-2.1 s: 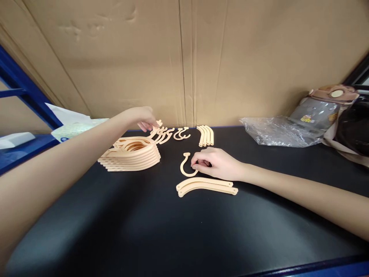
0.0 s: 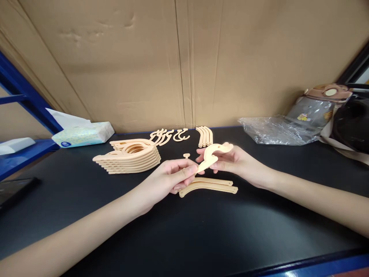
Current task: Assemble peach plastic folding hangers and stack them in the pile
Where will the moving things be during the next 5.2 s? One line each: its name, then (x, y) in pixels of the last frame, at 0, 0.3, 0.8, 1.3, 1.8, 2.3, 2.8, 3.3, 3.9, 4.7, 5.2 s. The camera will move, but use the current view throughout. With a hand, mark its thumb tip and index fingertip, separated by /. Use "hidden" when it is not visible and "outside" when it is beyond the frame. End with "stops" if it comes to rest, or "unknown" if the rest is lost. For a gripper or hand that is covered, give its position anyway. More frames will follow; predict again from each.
peach plastic hanger hook: (187, 157) (187, 157) (187, 157) (187, 157) (187, 157) (187, 157) (187, 157) (187, 157) (187, 157) (187, 157) (188, 167)
short notched peach hanger end piece: (212, 157) (209, 158) (211, 157) (214, 159) (215, 161) (215, 161) (215, 161) (215, 164) (216, 161) (210, 161) (210, 161)
left hand: (202, 166)/(194, 180) (201, 166)/(195, 178) (193, 164)/(190, 158) (192, 172)/(195, 169) (193, 174)/(198, 162) (195, 176)/(202, 164) (195, 179)/(204, 166) (196, 180)/(203, 166) (195, 176)/(201, 163) (184, 175)/(190, 176) (184, 175)/(184, 176)
right hand: (209, 165)/(198, 158) (208, 160)/(200, 161) (214, 151)/(214, 151) (217, 154)/(222, 155) (218, 155)/(221, 157) (219, 155)/(218, 154) (220, 154)/(216, 153) (218, 166)/(215, 157) (220, 162)/(218, 157) (221, 150)/(218, 145) (218, 168)/(214, 164)

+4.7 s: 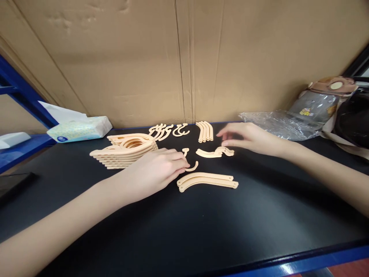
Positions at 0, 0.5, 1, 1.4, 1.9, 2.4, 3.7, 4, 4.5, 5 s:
peach plastic hanger hook: (188, 165) (188, 162) (194, 162) (212, 186) (218, 192) (202, 172) (200, 154) (199, 149) (207, 147) (209, 149)
long curved peach hanger arm: (208, 181) (208, 181) (208, 181) (208, 181) (208, 181) (208, 181) (208, 181) (208, 181) (207, 179) (212, 190)
left hand: (184, 169)/(189, 170) (184, 170)/(184, 171) (188, 171)/(190, 169) (206, 198)/(208, 192) (205, 203)/(209, 199) (201, 188)/(196, 184) (192, 167)/(195, 167) (186, 159)/(193, 156) (188, 182)/(177, 184) (185, 182)/(179, 186)
right hand: (222, 144)/(218, 139) (218, 162)/(215, 159) (217, 156)/(208, 151) (209, 169)/(204, 167) (210, 168)/(203, 167) (213, 159)/(204, 155) (212, 163)/(203, 160) (208, 158)/(199, 163) (211, 157)/(204, 156) (209, 161)/(203, 157)

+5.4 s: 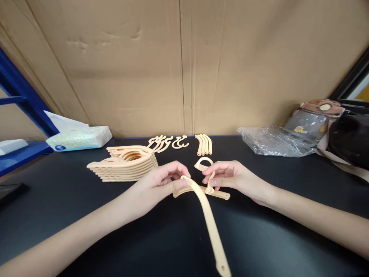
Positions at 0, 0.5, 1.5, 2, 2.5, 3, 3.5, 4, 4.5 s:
long curved peach hanger arm: (209, 219) (162, 205) (173, 190) (176, 191) (180, 190) (183, 191) (181, 190) stops
left hand: (191, 180)/(188, 184) (187, 169)/(189, 172) (196, 196)/(182, 206) (191, 198)/(181, 209) (195, 195)/(190, 206) (197, 198)/(194, 203) (197, 197)/(194, 202) (198, 198)/(195, 197) (197, 196)/(194, 197)
right hand: (208, 183)/(204, 176) (207, 187)/(202, 184) (209, 187)/(204, 179) (209, 180)/(206, 176) (210, 180)/(207, 176) (209, 180)/(206, 179) (209, 182)/(207, 181) (208, 185)/(206, 184) (208, 186)/(206, 185)

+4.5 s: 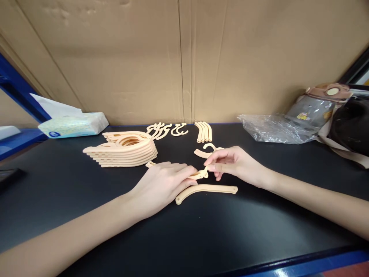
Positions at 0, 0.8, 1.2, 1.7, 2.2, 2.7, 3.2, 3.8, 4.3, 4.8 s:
left hand: (196, 178)/(192, 179) (195, 176)/(192, 178) (195, 176)/(191, 178) (196, 176)/(191, 178) (195, 177)/(193, 179) (195, 178)/(195, 178) (197, 178)/(195, 176) (198, 176)/(193, 176) (199, 178)/(191, 177) (198, 180)/(187, 185)

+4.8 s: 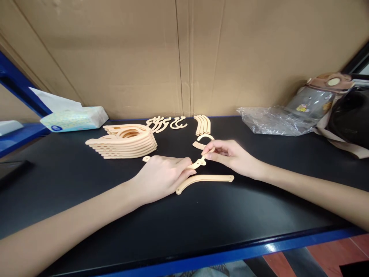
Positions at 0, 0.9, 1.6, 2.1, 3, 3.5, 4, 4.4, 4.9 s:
peach plastic hanger hook: (209, 147) (208, 148) (191, 141) (190, 144) (189, 144) (192, 148) (195, 151) stops
long curved peach hanger arm: (175, 165) (173, 164) (168, 178) (163, 183) (161, 184) (161, 184) (161, 186) (163, 186) (163, 189)
long curved peach hanger arm: (205, 178) (205, 178) (202, 180) (207, 175) (212, 172) (213, 172) (214, 168) (214, 169) (215, 172)
left hand: (194, 169)/(184, 173) (191, 170)/(185, 172) (191, 160)/(193, 164) (192, 157)/(189, 169) (191, 158)/(194, 167) (193, 160)/(197, 170) (194, 165)/(201, 169) (195, 166)/(201, 169) (198, 170)/(197, 176)
right hand: (204, 156)/(204, 159) (203, 160)/(201, 162) (199, 189)/(197, 180) (209, 173)/(195, 176) (208, 164)/(200, 164) (199, 176)/(207, 176) (200, 172)/(208, 172) (200, 175)/(211, 173) (200, 179)/(210, 175)

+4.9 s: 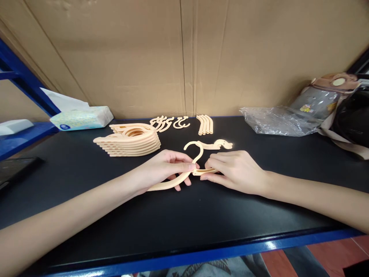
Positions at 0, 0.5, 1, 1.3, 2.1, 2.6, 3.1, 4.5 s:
left hand: (201, 167)/(200, 173) (201, 168)/(200, 175) (200, 167)/(204, 171) (201, 167)/(206, 173) (200, 166)/(205, 175) (201, 167)/(201, 179) stops

